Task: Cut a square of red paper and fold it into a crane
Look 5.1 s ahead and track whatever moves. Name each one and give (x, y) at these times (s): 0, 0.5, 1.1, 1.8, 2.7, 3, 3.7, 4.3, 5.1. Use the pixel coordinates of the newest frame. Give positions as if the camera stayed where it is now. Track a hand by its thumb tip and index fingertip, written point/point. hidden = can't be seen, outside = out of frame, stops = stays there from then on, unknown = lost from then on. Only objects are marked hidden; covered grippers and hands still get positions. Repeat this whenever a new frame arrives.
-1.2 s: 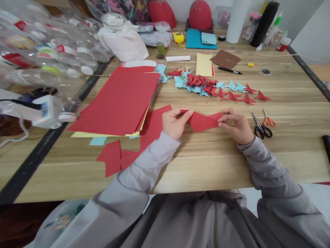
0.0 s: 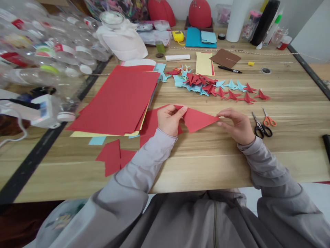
small piece of red paper: (196, 118) (197, 114) (198, 118) (197, 117) (205, 119) (210, 118) (209, 115) (213, 115) (210, 117)
left hand: (187, 107)/(185, 108) (196, 113)/(189, 101) (208, 129)/(213, 122) (206, 132)/(212, 131) (197, 124)/(202, 124) (193, 118)/(198, 118) (193, 116)/(197, 116) (193, 116)/(200, 115) (208, 131)/(213, 127)
right hand: (217, 124)/(216, 117) (218, 121)/(216, 121) (213, 127)/(210, 127) (211, 129)/(211, 132) (217, 124)/(215, 126) (223, 119)/(221, 122) (222, 116)/(221, 118) (220, 118)/(222, 117) (214, 129)/(210, 132)

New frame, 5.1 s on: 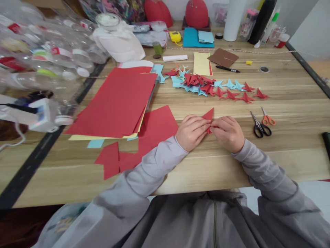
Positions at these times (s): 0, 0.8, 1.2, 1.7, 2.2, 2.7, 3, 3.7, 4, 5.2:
small piece of red paper: (209, 117) (204, 116) (216, 111) (207, 122) (200, 116) (200, 116) (199, 117) (193, 112) (191, 110) (187, 111)
orange-handled scissors: (267, 118) (267, 118) (267, 118) (267, 118) (267, 118) (267, 119) (268, 120) (219, 114) (214, 113) (206, 120)
left hand: (207, 132)/(212, 127) (204, 132)/(211, 130) (190, 115)/(194, 114) (205, 120)/(202, 120) (211, 121)/(211, 120) (209, 120)/(207, 117) (210, 123)/(207, 119) (202, 116)/(201, 113) (198, 115)/(195, 114) (202, 114)/(201, 117)
right hand: (213, 129)/(209, 133) (211, 130)/(208, 133) (233, 109)/(234, 111) (222, 114)/(225, 116) (216, 119)/(219, 121) (249, 115)/(249, 117) (268, 120)/(271, 122) (219, 119)/(219, 112) (224, 113)/(213, 119) (217, 124)/(207, 128)

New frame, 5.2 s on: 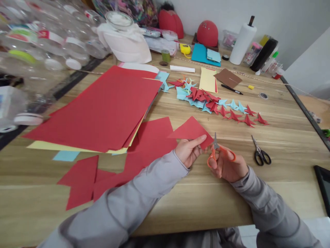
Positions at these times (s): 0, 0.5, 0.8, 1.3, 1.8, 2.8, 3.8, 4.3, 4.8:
left hand: (208, 137)/(206, 139) (209, 137)/(209, 141) (210, 137)/(208, 143) (211, 138)/(210, 144) unknown
right hand: (226, 152)/(212, 152) (224, 153)/(210, 155) (225, 150)/(209, 155) (226, 148)/(210, 152) (228, 147)/(210, 153) (226, 149)/(210, 154) (228, 150)/(211, 157) (232, 149)/(212, 158) (228, 150)/(212, 149)

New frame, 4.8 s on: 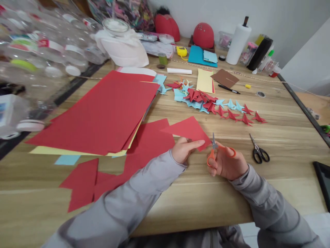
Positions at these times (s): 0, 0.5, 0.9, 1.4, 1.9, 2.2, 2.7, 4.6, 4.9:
left hand: (206, 141)/(205, 142) (204, 140)/(202, 140) (206, 139)/(204, 144) (207, 140)/(211, 141) (205, 140)/(210, 142) (207, 142)/(211, 141) (202, 135)/(202, 131) (207, 141)/(211, 140) (202, 135)/(203, 133)
right hand: (225, 148)/(210, 148) (223, 152)/(207, 141) (224, 151)/(210, 154) (226, 146)/(212, 152) (229, 145)/(214, 154) (224, 147)/(211, 152) stops

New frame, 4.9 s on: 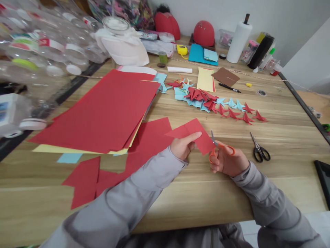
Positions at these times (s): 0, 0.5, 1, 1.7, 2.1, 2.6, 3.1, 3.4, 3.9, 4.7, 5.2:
small piece of red paper: (195, 132) (196, 134) hidden hidden (195, 133) (198, 136) (198, 136) (198, 135) (198, 134) (200, 137) (200, 136)
left hand: (203, 133)/(203, 132) (206, 137)/(210, 144) unknown
right hand: (224, 148)/(213, 149) (228, 144)/(214, 154) (229, 144)/(216, 150) (224, 147)/(211, 146) (224, 150)/(210, 151) (226, 145)/(212, 155) (228, 145)/(215, 153) (228, 145)/(210, 144) (226, 145)/(212, 150) (227, 144)/(210, 152) (224, 141)/(214, 143)

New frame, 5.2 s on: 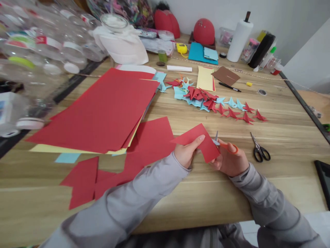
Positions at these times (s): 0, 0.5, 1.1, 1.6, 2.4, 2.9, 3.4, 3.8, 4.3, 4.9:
small piece of red paper: (200, 136) (201, 139) (202, 139) (201, 137) (202, 136) (209, 142) (208, 134) (199, 128) (196, 134) (194, 134)
orange-handled scissors: (219, 144) (218, 144) (218, 145) (218, 142) (222, 136) (223, 137) (221, 146) (215, 144) (211, 153) (212, 148)
left hand: (206, 136)/(205, 141) (207, 137)/(208, 141) (205, 135)/(202, 140) (204, 134)/(200, 141) (207, 143)/(208, 135) (205, 145)/(200, 120) (205, 138)/(203, 135) (197, 130)/(196, 128) (196, 134)/(198, 125) (192, 123)/(191, 133)
right hand: (224, 141)/(214, 143) (224, 145)/(207, 141) (227, 142)/(211, 149) (227, 140)/(212, 143) (224, 141)/(217, 134) (219, 142)/(219, 135) (217, 143)/(215, 143) (211, 154)/(216, 140) (209, 161)/(209, 148) (212, 156)/(212, 143)

